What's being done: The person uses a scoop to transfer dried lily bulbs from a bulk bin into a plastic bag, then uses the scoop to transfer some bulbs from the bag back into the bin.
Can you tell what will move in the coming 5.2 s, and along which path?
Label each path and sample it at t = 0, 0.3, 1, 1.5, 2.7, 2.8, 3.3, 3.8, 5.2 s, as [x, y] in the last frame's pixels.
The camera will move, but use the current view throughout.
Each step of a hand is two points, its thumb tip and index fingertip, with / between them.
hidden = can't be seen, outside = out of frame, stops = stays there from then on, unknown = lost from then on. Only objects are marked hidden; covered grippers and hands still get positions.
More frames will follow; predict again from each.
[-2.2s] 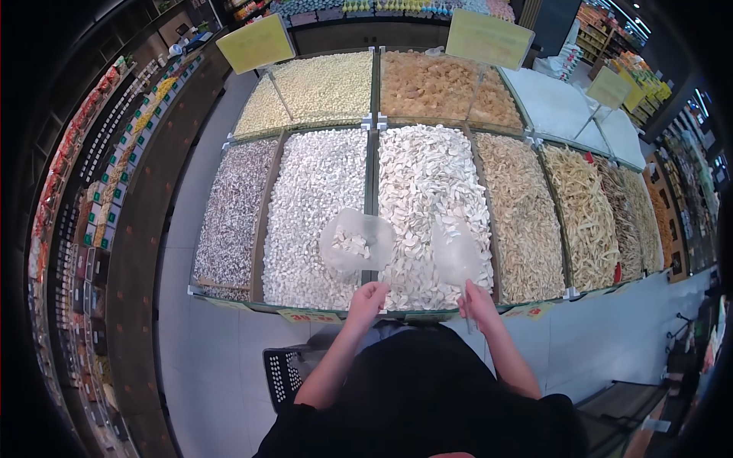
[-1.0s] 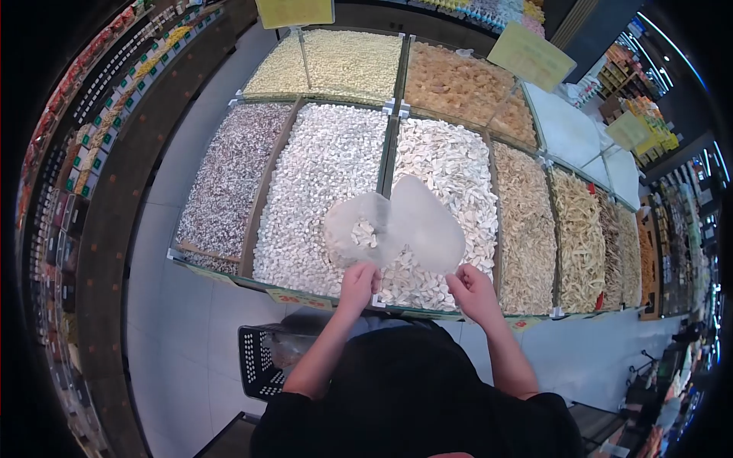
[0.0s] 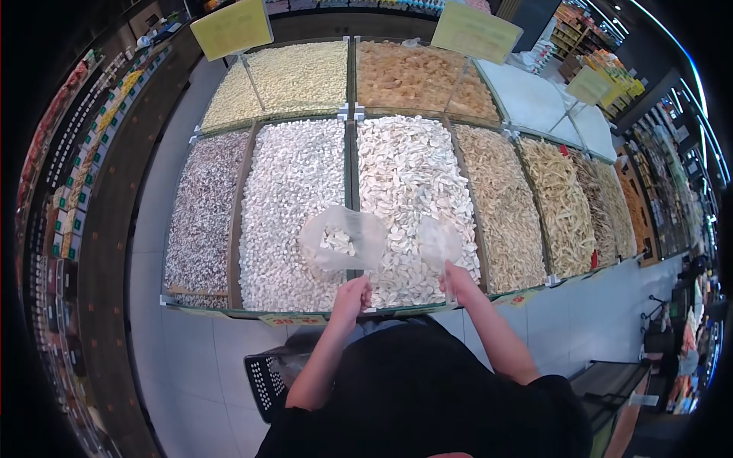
translucent plastic scoop: [440, 244] [440, 238] [437, 230] [440, 230] [428, 226] [431, 244] [421, 258] [422, 255] [432, 232]
right hand: [447, 260]/[441, 272] [444, 255]/[437, 268] [441, 251]/[434, 261] [460, 260]/[453, 273] [446, 264]/[443, 276] [448, 275]/[444, 287] [440, 274]/[435, 288] [438, 271]/[434, 286] [438, 251]/[434, 264]

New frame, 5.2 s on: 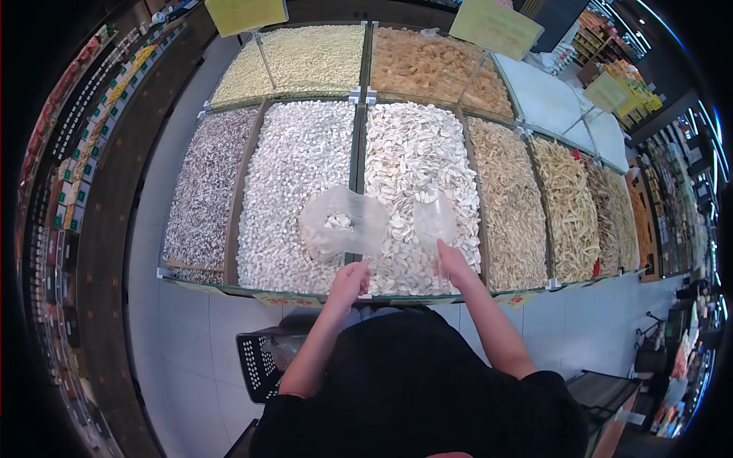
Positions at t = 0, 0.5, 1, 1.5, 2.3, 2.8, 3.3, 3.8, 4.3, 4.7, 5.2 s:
translucent plastic scoop: [435, 222] [444, 221] [394, 220] [368, 225] [436, 245] [433, 231] [437, 224] [451, 213] [405, 221] [395, 212] [456, 218]
clear plastic bag: [345, 226] [343, 224] [330, 222] [321, 221] [345, 219] [350, 215] [354, 215] [356, 217] [347, 221] [352, 227] [360, 220]
left hand: [364, 261]/[369, 275] [356, 257]/[364, 268] [344, 231]/[355, 255] [345, 232]/[350, 250] [376, 241]/[364, 259] [371, 239]/[362, 250] [363, 243]/[366, 256] [361, 249]/[366, 260] [364, 253]/[368, 264] stops
right hand: [439, 242]/[434, 255] [455, 251]/[449, 262] [427, 255]/[434, 269] [396, 258]/[414, 255] [450, 271]/[446, 285] [446, 252]/[440, 266] [446, 251]/[441, 263] [474, 244]/[470, 257] [439, 238]/[447, 253] [417, 240]/[425, 238] [467, 249]/[465, 261]

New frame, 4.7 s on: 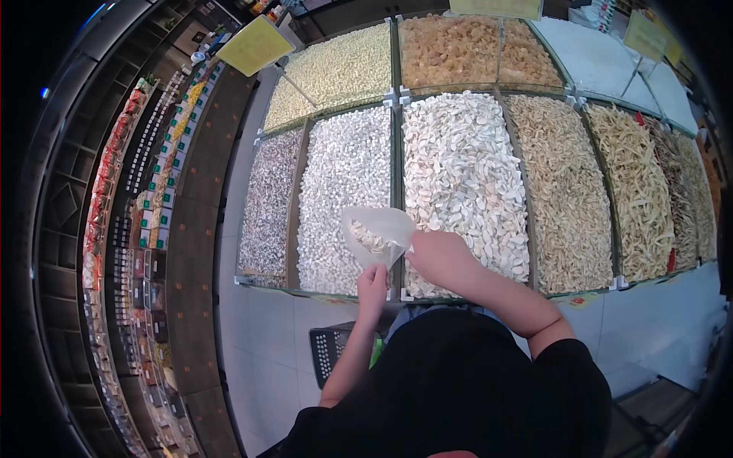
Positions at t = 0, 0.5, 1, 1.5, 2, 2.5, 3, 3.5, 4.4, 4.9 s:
translucent plastic scoop: [386, 229] [477, 220] [477, 227] [479, 236] [480, 225] [475, 222] [475, 217] [471, 215] [459, 227] [384, 229]
right hand: [410, 255]/[423, 251] [489, 255]/[490, 268] [485, 255]/[484, 266] [494, 261]/[489, 274] [487, 252]/[482, 264] [483, 249]/[475, 261] [487, 242]/[481, 259] [480, 236]/[477, 253] [490, 255]/[493, 273] [409, 254]/[419, 249]

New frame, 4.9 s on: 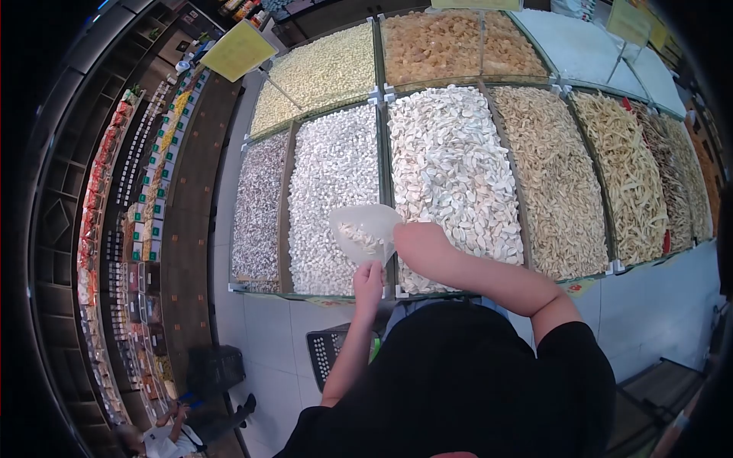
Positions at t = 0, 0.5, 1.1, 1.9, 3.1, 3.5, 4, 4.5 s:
translucent plastic scoop: [373, 224] [464, 192] [498, 206] [473, 197] [466, 196] [474, 193] [413, 216] [362, 228]
right hand: [400, 248]/[411, 243] [482, 236]/[490, 244] [508, 235]/[513, 251] [478, 221]/[473, 236] [471, 220]/[467, 234] [482, 225]/[480, 236] [453, 250]/[458, 266] [396, 255]/[402, 239]

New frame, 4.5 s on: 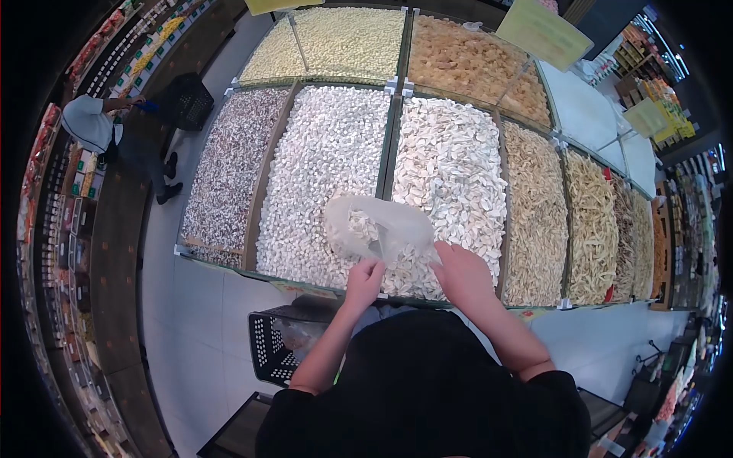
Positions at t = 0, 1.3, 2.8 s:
translucent plastic scoop: [401, 230] [461, 225] [443, 254]
clear plastic bag: [356, 229] [371, 226] [365, 230]
right hand: [434, 267]/[443, 253] [464, 253]/[458, 264] [474, 294]/[471, 305]

